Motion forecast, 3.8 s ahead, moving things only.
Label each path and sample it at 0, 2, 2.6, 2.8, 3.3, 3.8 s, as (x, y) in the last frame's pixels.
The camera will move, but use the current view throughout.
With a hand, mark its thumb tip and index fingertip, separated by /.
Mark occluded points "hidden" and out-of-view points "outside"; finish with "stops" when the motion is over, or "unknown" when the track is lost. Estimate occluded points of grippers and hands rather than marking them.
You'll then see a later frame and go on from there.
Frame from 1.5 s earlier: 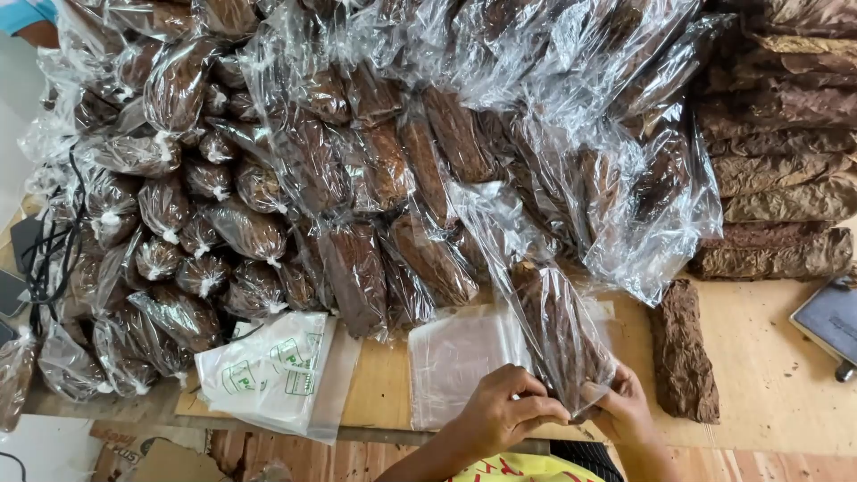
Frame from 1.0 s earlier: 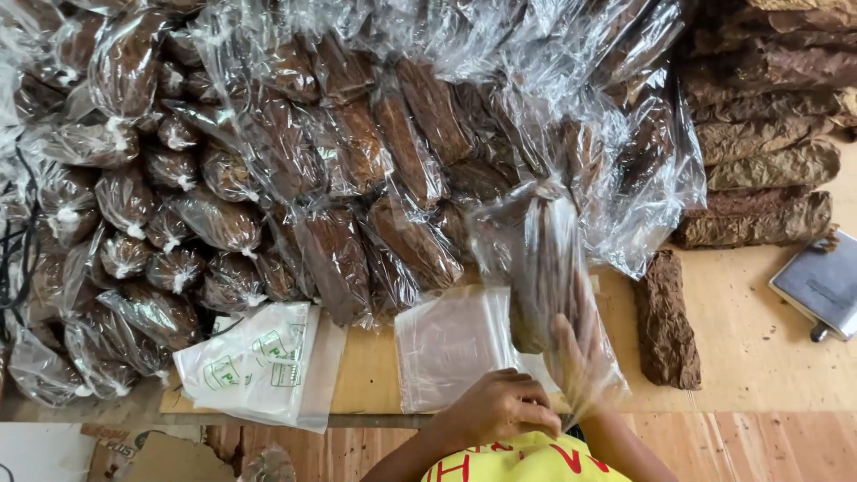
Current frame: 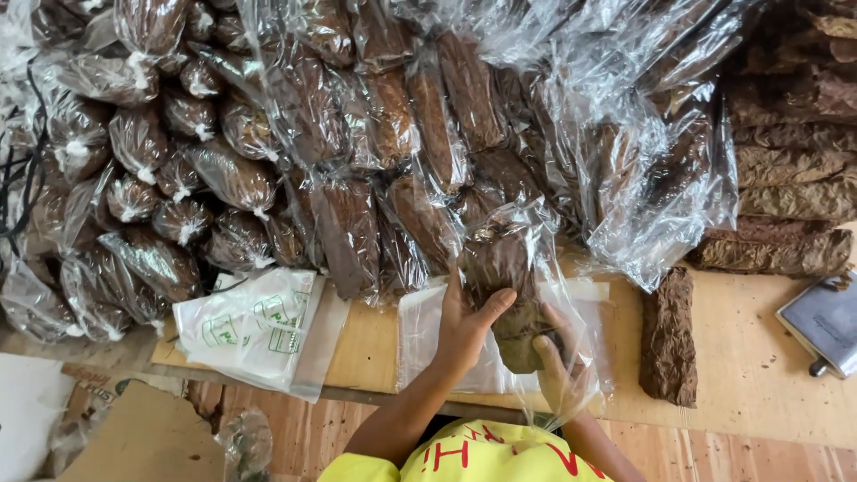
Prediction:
tobacco leaf bundle in clear plastic bag: (512, 295) (500, 321) (481, 328) (483, 336) (447, 314) (428, 287)
left hand: (510, 295)/(489, 257) (467, 300)/(505, 269) (458, 293)/(473, 260) (474, 297)/(466, 286) (387, 251)/(390, 250) (327, 285)/(338, 274)
right hand: (541, 342)/(543, 309) (516, 393)/(505, 329) (504, 393)/(495, 356) (502, 395)/(496, 349) (532, 369)/(532, 381) (502, 373)/(475, 302)

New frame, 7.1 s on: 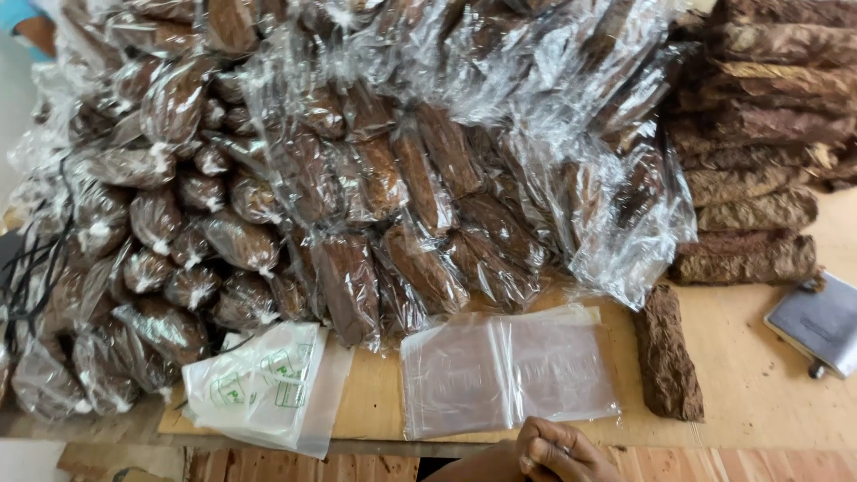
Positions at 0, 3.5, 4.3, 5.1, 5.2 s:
tobacco leaf bundle in clear plastic bag: hidden hidden (489, 364) (617, 308) (563, 285)
right hand: (529, 439)/(529, 466) (581, 467)/(596, 481) (538, 393)/(539, 379) (551, 348)/(537, 358) (551, 360)/(550, 370)

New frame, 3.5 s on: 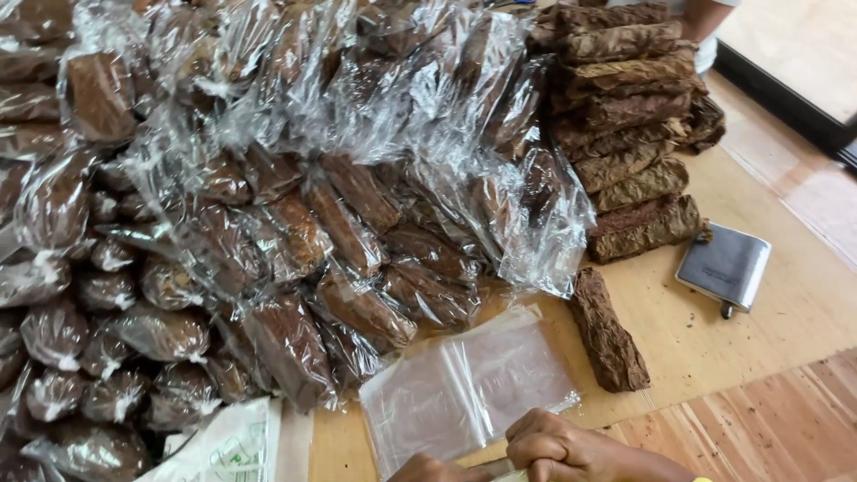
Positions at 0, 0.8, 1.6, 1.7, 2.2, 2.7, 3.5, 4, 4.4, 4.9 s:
tobacco leaf bundle in clear plastic bag: hidden (435, 385) (540, 298) (487, 290) (528, 447) (489, 445) (489, 448) (475, 421) stops
left hand: (484, 481)/(518, 469) (441, 410)/(441, 392) (471, 343)/(471, 335) (478, 355)/(478, 356) (496, 412)/(489, 401) (490, 401)/(487, 393) (481, 401)/(482, 398) (468, 377)/(471, 370) (465, 360)/(466, 351) (471, 347)/(465, 329)
right hand: (528, 461)/(551, 468) (486, 400)/(483, 387) (494, 351)/(484, 364) (495, 363)/(497, 372) (496, 410)/(491, 399) (496, 397)/(487, 381) (491, 403)/(494, 396) (480, 390)/(472, 356) (475, 344)/(477, 352) (481, 327)/(480, 328)

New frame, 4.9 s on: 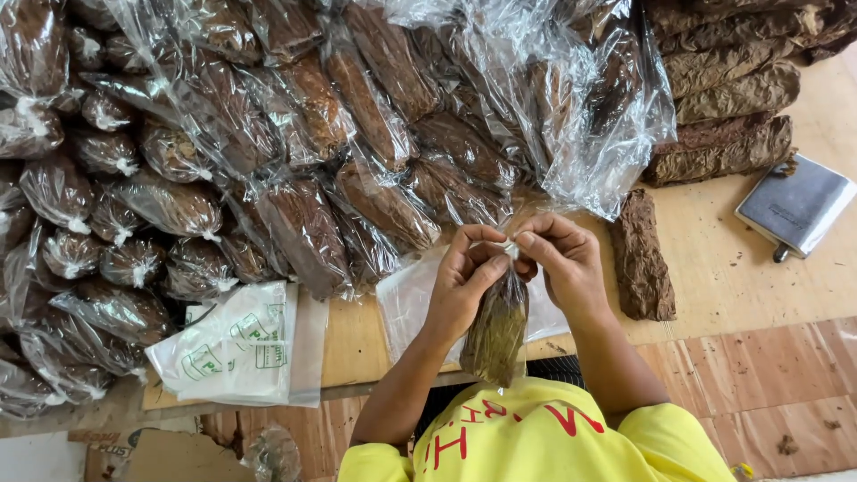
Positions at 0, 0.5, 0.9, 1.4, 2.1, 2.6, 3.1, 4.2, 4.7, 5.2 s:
tobacco leaf bundle in clear plastic bag: (497, 325) (501, 289) (511, 291) (517, 305) (509, 251) (451, 266) (450, 268) (526, 271) (552, 285) (486, 271)
left hand: (508, 257)/(504, 237) (484, 235)/(480, 211) (482, 223)/(480, 205) (473, 243)/(470, 243) (454, 267)/(432, 241) (406, 244)/(409, 209) (430, 249)/(422, 230) unknown
right hand: (520, 237)/(517, 238) (476, 313)/(492, 232) (485, 319)/(492, 248) (496, 326)/(490, 259) (602, 263)/(577, 227) (512, 306)/(507, 269) (511, 305)/(513, 286) (592, 270)/(571, 264) (614, 270)/(597, 264) (660, 265)/(624, 224)

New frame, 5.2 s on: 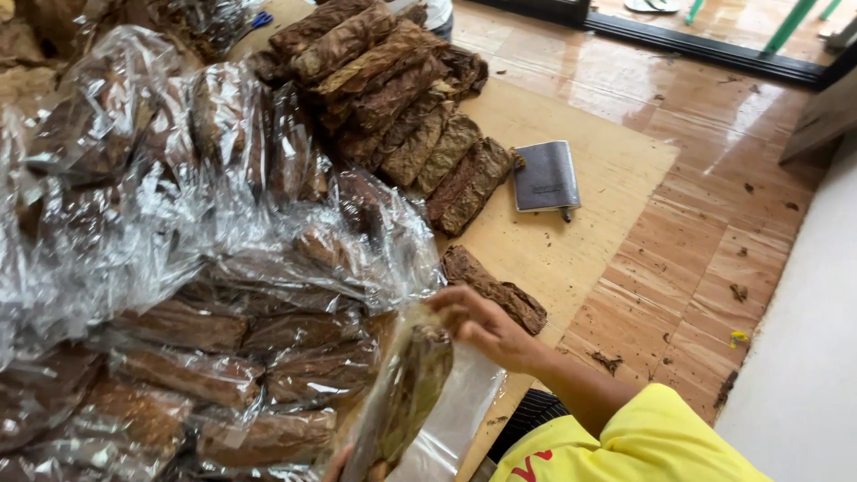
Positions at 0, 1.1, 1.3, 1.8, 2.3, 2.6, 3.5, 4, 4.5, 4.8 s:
empty clear plastic bag: (442, 415) (442, 415) (442, 415) (442, 415) (442, 415) (442, 415) (430, 406) (429, 404) (443, 434) (440, 429)
left hand: (387, 454)/(352, 447) outside (290, 441)/(282, 416) (416, 438)/(389, 416) (443, 419)/(399, 396) (438, 420)/(399, 397) (438, 420)/(400, 394) (437, 419)/(396, 396) (423, 429)/(411, 428) (418, 442)/(412, 455)
right hand: (466, 327)/(430, 309) (484, 299)/(476, 311) (461, 338)/(453, 338) (461, 367)/(449, 361) (465, 444)/(445, 388) (453, 431)/(449, 355) (445, 350)/(459, 366) (453, 354)/(441, 342) (428, 431)/(440, 423) (426, 454)/(437, 434)

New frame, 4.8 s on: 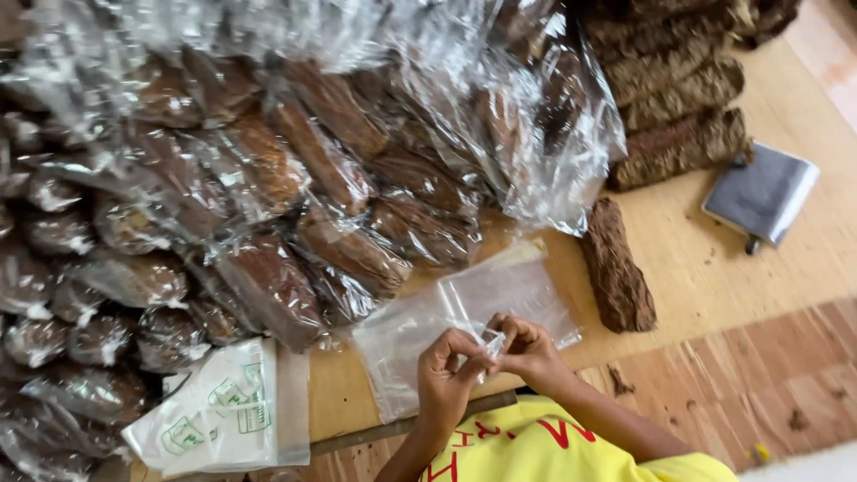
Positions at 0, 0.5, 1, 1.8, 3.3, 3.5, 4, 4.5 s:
rolled brown tobacco leaf bundle: (617, 265) (617, 265) (617, 265) (607, 264) (634, 277) (578, 293) (524, 307) (537, 362)
empty clear plastic bag: (485, 348) (473, 336) (444, 325) (387, 310) (474, 307) (479, 304) (456, 308) (456, 306)
left hand: (493, 356)/(482, 362) (448, 350)/(454, 325) (437, 341)/(439, 309) (394, 326)/(406, 336) (495, 319)/(512, 292) (505, 321)/(522, 289) (491, 323)/(504, 298) (483, 326)/(487, 275)
right hand: (486, 366)/(505, 359) (502, 332)/(494, 338) (477, 356)/(469, 338) (616, 265)/(654, 248) (641, 275)/(640, 257) (576, 299)/(590, 266) (525, 335)/(533, 294) (551, 384)/(525, 342)

